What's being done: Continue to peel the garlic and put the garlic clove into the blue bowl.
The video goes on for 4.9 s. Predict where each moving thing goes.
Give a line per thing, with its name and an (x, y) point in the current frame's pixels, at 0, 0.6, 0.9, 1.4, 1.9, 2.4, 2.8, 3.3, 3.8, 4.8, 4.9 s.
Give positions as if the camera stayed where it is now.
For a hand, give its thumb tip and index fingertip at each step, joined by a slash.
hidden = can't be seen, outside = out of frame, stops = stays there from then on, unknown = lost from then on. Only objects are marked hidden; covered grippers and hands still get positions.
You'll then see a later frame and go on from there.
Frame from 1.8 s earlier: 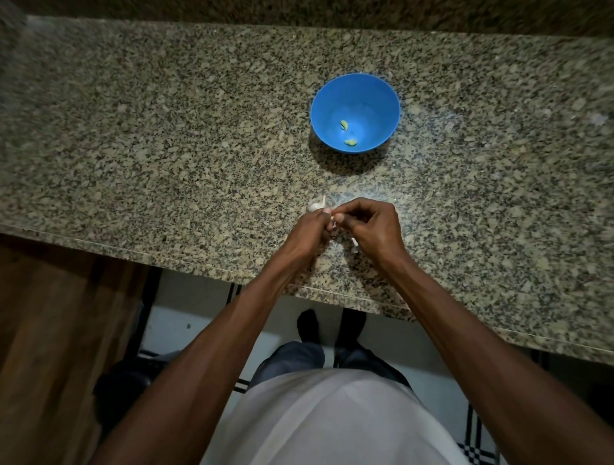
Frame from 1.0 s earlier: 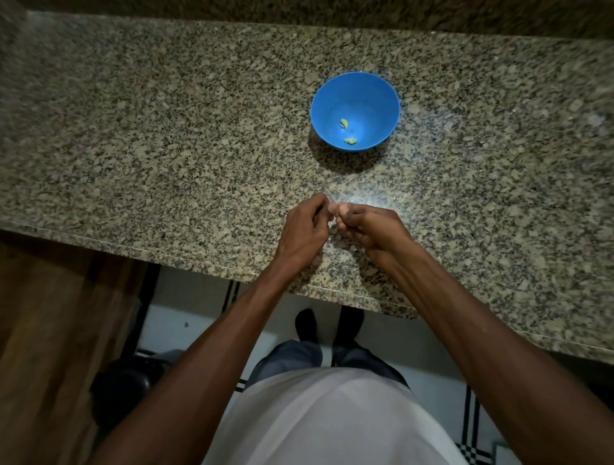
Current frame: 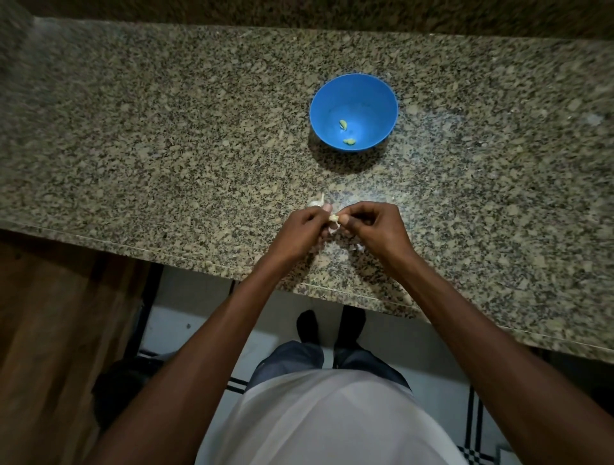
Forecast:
garlic clove: (334, 218) (340, 224) (341, 218) (336, 214) (334, 213) (332, 216) (335, 217) (340, 213) (342, 204) stops
left hand: (326, 206)/(331, 230) (335, 227)/(333, 222) (337, 221)/(334, 219) (334, 216)/(330, 214) (334, 215)/(329, 212) (332, 218)/(327, 217) (335, 218)/(329, 217) (338, 213)/(332, 211) (334, 206)/(336, 207) (339, 207)/(336, 207) (340, 209)/(337, 208)
right hand: (341, 219)/(341, 218) (345, 221)/(343, 222) (346, 220)/(341, 211) (341, 216)/(347, 198) (336, 215)/(349, 194) (333, 219)/(344, 203) (337, 220)/(349, 205) (338, 219)/(341, 211) (345, 208)/(345, 202) stops

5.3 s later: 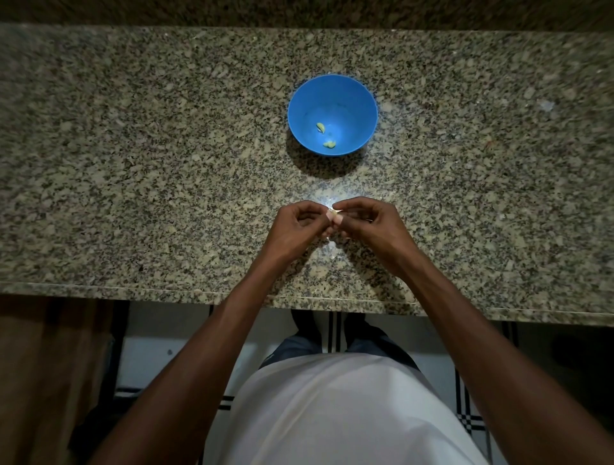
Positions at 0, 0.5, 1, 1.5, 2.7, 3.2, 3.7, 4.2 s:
garlic clove: (335, 214) (332, 214) (354, 205) (359, 213) (363, 195) stops
left hand: (331, 217)/(329, 216) (326, 216)/(320, 214) (311, 215)/(302, 216) (276, 216)/(277, 212) (277, 236)/(281, 234) (265, 242)/(270, 239) (246, 260)/(251, 255) (258, 285)/(270, 284)
right hand: (334, 218)/(335, 210) (335, 218)/(333, 212) (356, 208)/(356, 202) (369, 221)/(364, 212) (377, 230)/(371, 221) (309, 250)/(304, 239) (330, 270)/(322, 262) (352, 250)/(345, 247)

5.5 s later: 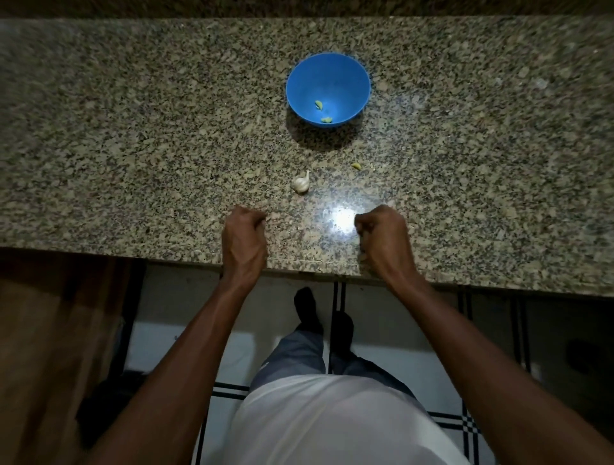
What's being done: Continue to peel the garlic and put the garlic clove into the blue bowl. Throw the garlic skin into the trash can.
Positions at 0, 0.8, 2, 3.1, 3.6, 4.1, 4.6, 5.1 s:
garlic skin scraps: hidden hidden (35, 422) outside (99, 450) (110, 438) hidden hidden
left hand: (258, 221)/(263, 213) (299, 242)/(299, 248) (34, 464)/(37, 460) outside (112, 437)/(130, 441) (99, 449)/(113, 436) (44, 449)/(62, 448) (52, 367)/(57, 360)
right hand: (378, 237)/(369, 244) (328, 247)/(324, 250) (31, 429)/(29, 434) (87, 464)/outside (125, 429)/(116, 434) (102, 442)/(101, 434) (73, 415)/(84, 409) (95, 351)/(109, 331)

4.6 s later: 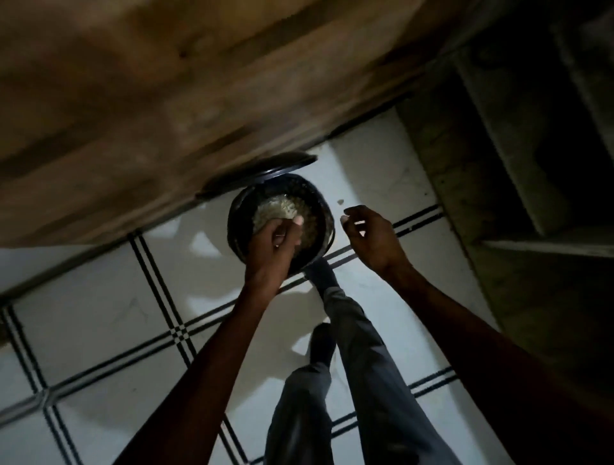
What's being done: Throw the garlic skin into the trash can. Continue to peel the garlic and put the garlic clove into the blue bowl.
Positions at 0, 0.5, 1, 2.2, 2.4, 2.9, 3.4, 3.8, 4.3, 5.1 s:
left hand: (301, 217)/(300, 231) outside outside outside outside outside outside outside outside outside
right hand: (342, 215)/(342, 216) outside outside unknown

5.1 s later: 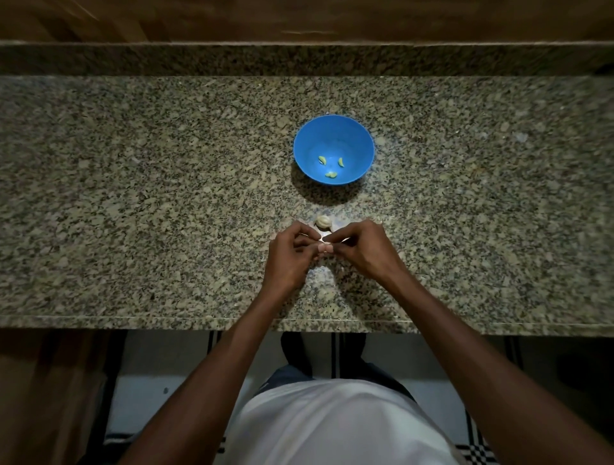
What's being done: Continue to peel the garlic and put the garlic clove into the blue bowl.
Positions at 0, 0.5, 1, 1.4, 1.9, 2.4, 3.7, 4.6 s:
left hand: (326, 247)/(316, 239) (318, 256)/(301, 231) (317, 257)/(297, 222) (315, 258)/(298, 221) (318, 258)/(298, 224) (319, 251)/(325, 241) (321, 241)/(318, 235) (320, 250)/(320, 245)
right hand: (323, 249)/(326, 241) (338, 258)/(334, 259) (334, 247)/(340, 255) (330, 246)/(330, 251) (334, 247)/(338, 252) (334, 252)/(329, 247) (327, 246)/(323, 243) (323, 248)/(320, 242)

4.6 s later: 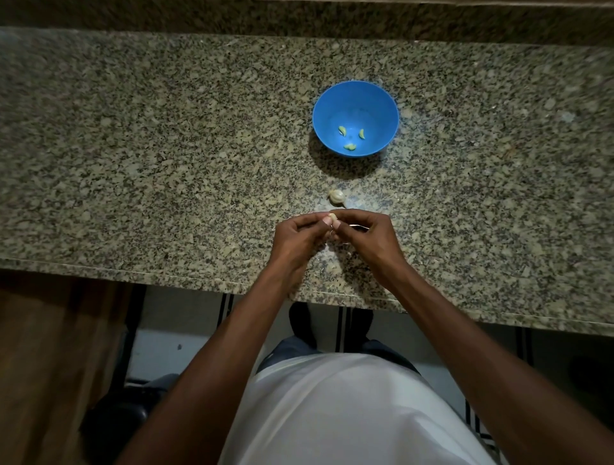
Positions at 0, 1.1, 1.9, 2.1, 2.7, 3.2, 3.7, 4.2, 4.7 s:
garlic clove: (332, 219) (332, 229) (348, 227) (347, 230) (334, 231) (326, 229) (326, 234) stops
left hand: (331, 223)/(331, 218) (324, 223)/(326, 227) (312, 248)/(321, 238) (336, 231)/(333, 227) (327, 228)/(329, 218) (307, 230)/(321, 232) (325, 234)/(323, 236) (316, 246)/(326, 247) (319, 243)/(323, 248)
right hand: (334, 221)/(332, 215) (335, 229)/(332, 223) (354, 229)/(349, 224) (353, 232)/(348, 225) (339, 233)/(336, 229) (333, 227)/(331, 228) (339, 230)/(332, 229) (338, 240)/(330, 232) (340, 238)/(333, 229)

